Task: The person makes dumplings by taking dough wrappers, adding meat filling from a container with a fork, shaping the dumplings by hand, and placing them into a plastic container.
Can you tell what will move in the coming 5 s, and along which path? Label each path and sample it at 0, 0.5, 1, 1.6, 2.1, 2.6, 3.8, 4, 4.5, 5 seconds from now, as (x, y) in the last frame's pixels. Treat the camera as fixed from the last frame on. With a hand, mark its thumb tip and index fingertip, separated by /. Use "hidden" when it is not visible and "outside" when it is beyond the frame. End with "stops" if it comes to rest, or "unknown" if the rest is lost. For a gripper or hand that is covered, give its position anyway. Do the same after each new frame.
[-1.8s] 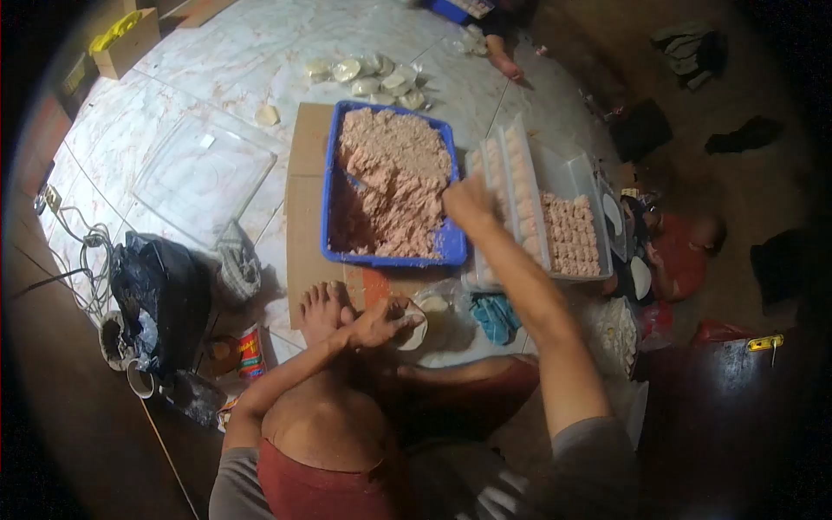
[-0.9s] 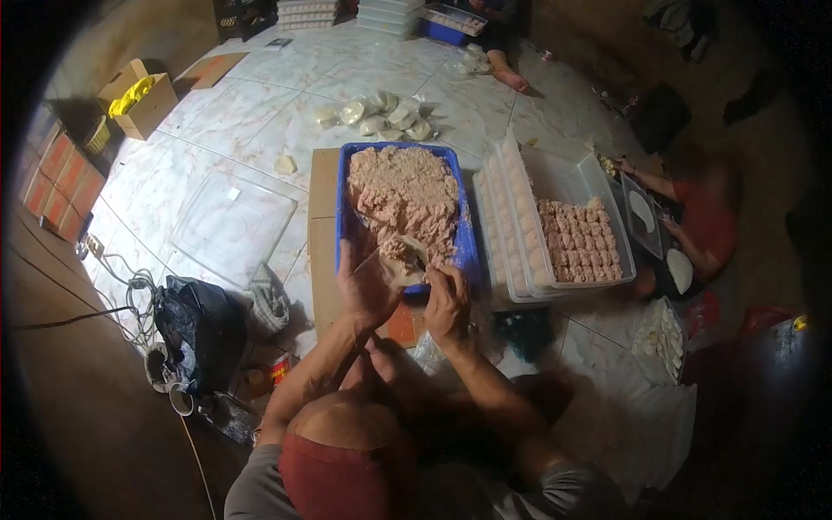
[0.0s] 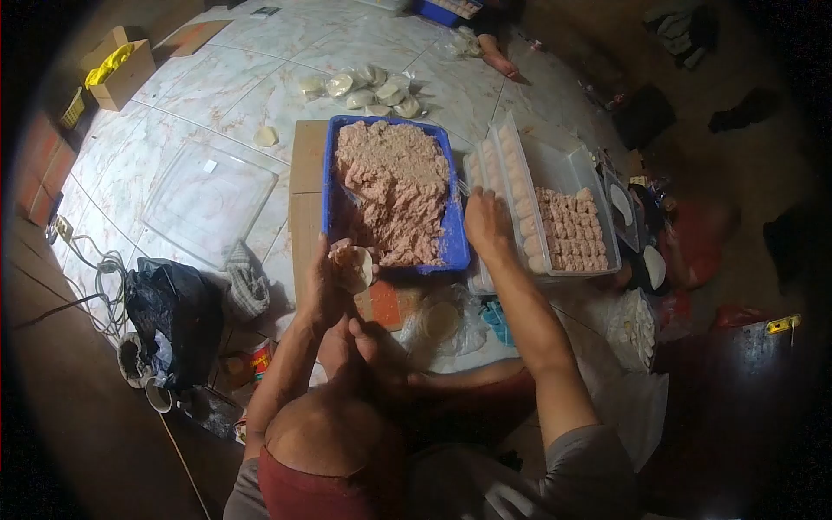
metal fork: (463, 188) (465, 207) (455, 209) (415, 260) (405, 274) (416, 295) (430, 265) (427, 305) (425, 304) (436, 277)
dumpling wrapper with filling: (352, 266) (356, 273) (360, 280) (383, 263) (381, 276) (387, 288) (402, 296) (388, 275) (390, 263) (390, 261)
left hand: (319, 235)/(357, 242) (322, 240)/(359, 245) (327, 246)/(370, 254) (339, 224)/(387, 230) (346, 230)/(391, 248) (347, 243)/(395, 274) (411, 314)/(420, 279) (409, 287)/(402, 261) (416, 273)/(406, 258) (382, 259)/(415, 244)
right hand: (479, 206)/(479, 198) (452, 229)/(459, 222) (467, 221)/(470, 217) (448, 272)/(437, 261) (439, 291)/(430, 287) (447, 303)/(433, 294) (438, 287)/(429, 281) (439, 308)/(426, 303) (432, 314)/(422, 312) (444, 291)/(444, 280)

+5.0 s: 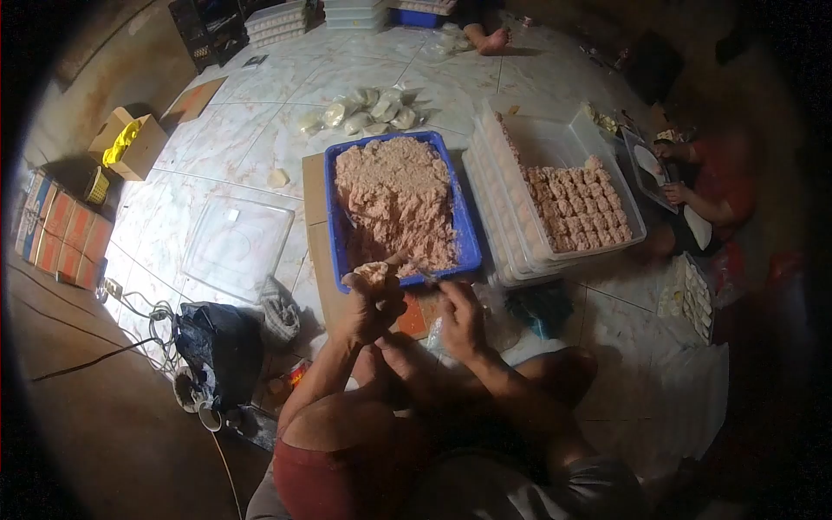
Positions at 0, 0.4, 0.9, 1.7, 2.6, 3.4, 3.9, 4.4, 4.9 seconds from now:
metal fork: (432, 282) (441, 301) (439, 304) (422, 302) (455, 285) (427, 291) (425, 295) (462, 250) (462, 250)
dumpling wrapper with filling: (372, 276) (370, 283) (371, 290) (390, 271) (386, 283) (395, 285) (396, 289) (423, 280) (598, 137)
left hand: (352, 276)/(403, 254) (405, 301)/(391, 264) (406, 293)/(385, 262) (425, 294)/(400, 264) (410, 299)/(395, 277) (411, 297)/(399, 275) (409, 310)/(397, 274) (388, 292)/(397, 261) (434, 348)/(425, 341)
right hand: (442, 295)/(441, 284) (447, 307)/(439, 307) (441, 319)/(432, 316) (430, 313)/(427, 302) (454, 304)/(454, 298) (450, 305)/(450, 300) (442, 306)/(441, 298) (420, 285)/(424, 255) (594, 145)/(588, 126)

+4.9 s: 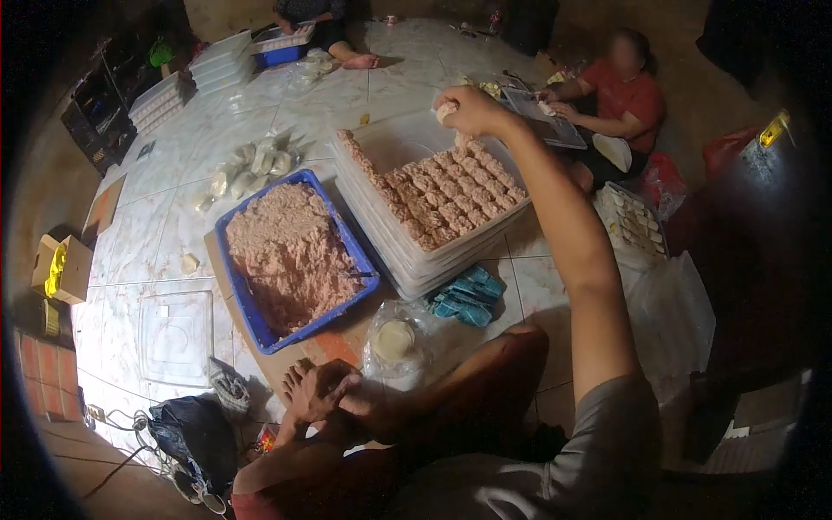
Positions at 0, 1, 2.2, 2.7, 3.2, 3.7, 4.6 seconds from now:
dumpling wrapper with filling: (447, 112) (451, 145) hidden hidden hidden hidden hidden
teal cloth: (467, 295) (467, 295) (346, 316) (321, 248) (332, 276) (304, 240) (362, 305)
left hand: (355, 380)/(350, 376) (348, 374)/(342, 373) (219, 302)/(281, 272) (325, 317)/(302, 266) (266, 233)/(224, 200) (290, 256)/(274, 232) (338, 316)/(344, 311)
right hand: (444, 122)/(434, 105) (430, 123)/(444, 128) (348, 333)/(357, 306) (306, 244)/(312, 227) (322, 276)/(327, 267) (302, 252)/(311, 234) (375, 312)/(371, 280)

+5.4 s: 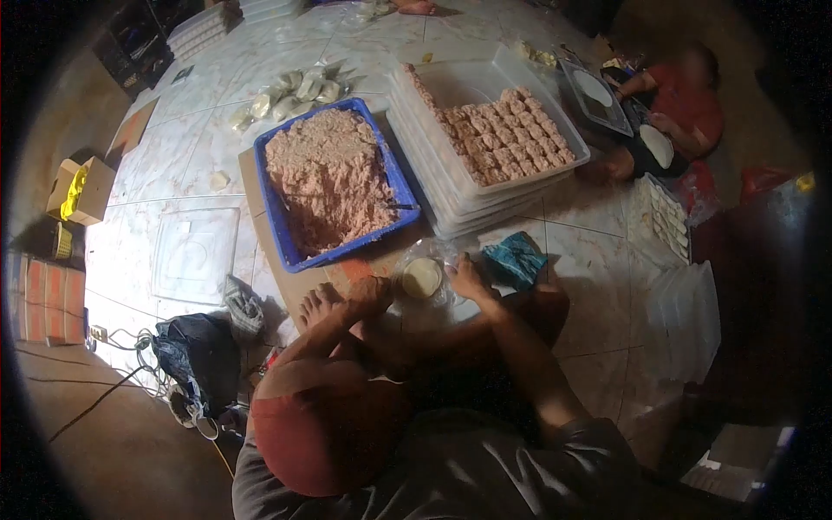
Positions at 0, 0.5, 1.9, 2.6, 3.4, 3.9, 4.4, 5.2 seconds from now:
metal fork: (399, 205) (399, 205) (353, 210) (373, 223) (367, 197) (344, 241) (332, 249) (326, 258)
dumpling wrapper with filling: hidden hidden (378, 304) (373, 302) (327, 238) (301, 239) (323, 253) (312, 254)
wrapper stack in clear plastic bag: (421, 277) (392, 269) (375, 272) stops
left hand: (395, 294)/(382, 282) (367, 281)/(357, 272) (380, 295)/(378, 287) (380, 293)/(385, 285) (285, 224)/(324, 214) (255, 236)/(296, 209) (266, 241)/(303, 219) (275, 248)/(324, 221)
right hand: (450, 265)/(460, 259) (444, 253)/(448, 254) (365, 209)/(368, 205) (380, 213)/(375, 211) (373, 208)/(369, 199) (372, 248)/(358, 233) (356, 248)/(344, 240) (340, 255)/(336, 248)

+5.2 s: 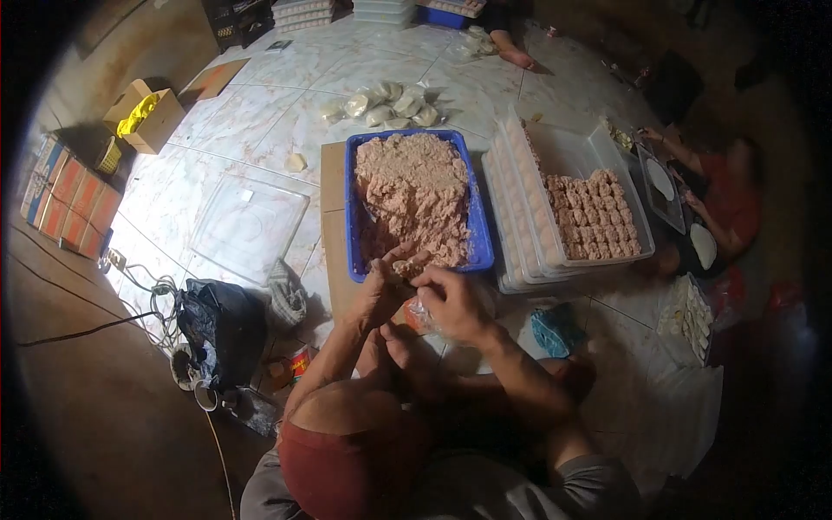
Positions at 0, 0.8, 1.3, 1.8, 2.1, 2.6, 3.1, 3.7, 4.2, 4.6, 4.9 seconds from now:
metal fork: (408, 281) (406, 277) (405, 274) (412, 287) (447, 282) (475, 261) (467, 290) (459, 303) (455, 306) (470, 295) (451, 291)
dumpling wrapper with filling: (397, 273) (299, 286) (365, 282) (377, 274) (403, 283) (419, 274) (412, 269) (411, 266) (416, 264) (419, 269) (427, 274)
left hand: (367, 257)/(412, 244) (257, 278)/(296, 262) (324, 249)/(378, 249) (348, 251)/(389, 253) (383, 258)/(409, 264) (433, 285)/(430, 269) (439, 277)/(426, 256) (441, 282)/(422, 252) (449, 291)/(432, 259) (443, 286)/(431, 261) (437, 290)/(428, 276)
right hand: (429, 284)/(425, 276) (391, 251)/(390, 249) (425, 277)/(417, 273) (434, 306)/(426, 294) (453, 294)/(451, 292) (473, 274)/(465, 269) (477, 299)/(469, 294) (460, 315)/(452, 321) (455, 318)/(449, 314) (484, 308)/(484, 293) (466, 301)/(465, 295)

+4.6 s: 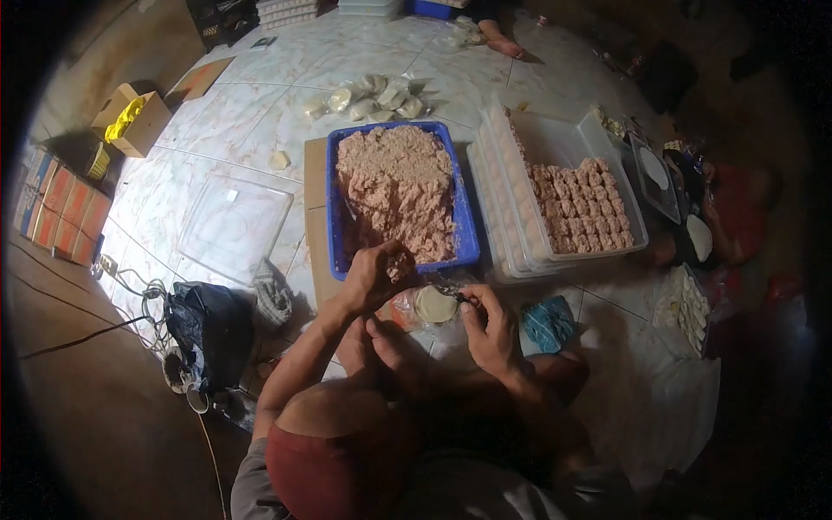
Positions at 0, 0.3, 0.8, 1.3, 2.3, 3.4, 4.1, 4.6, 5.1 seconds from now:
metal fork: (451, 292) (430, 289) (448, 285) (454, 274) (395, 284) (373, 244) (368, 291) (407, 287) (404, 277)
dumpling wrapper with filling: (398, 266) (407, 272) (374, 276) (366, 271) (381, 280) (307, 310) (345, 285) (371, 276) (367, 271)
left hand: (423, 283)/(411, 258) (418, 288)/(408, 273) (406, 298)/(392, 275) (396, 295)/(388, 264) (395, 288)/(387, 269) (332, 317)/(316, 310) (367, 293)/(351, 277) (390, 289)/(385, 268) (395, 283)/(381, 265)
right hand: (466, 306)/(465, 291) (447, 299)/(446, 293) (458, 310)/(457, 302) (470, 293)/(470, 283) (426, 296)/(422, 288) (392, 247)/(386, 242) (397, 295)/(392, 288) (426, 296)/(424, 291) (424, 299)/(425, 295)

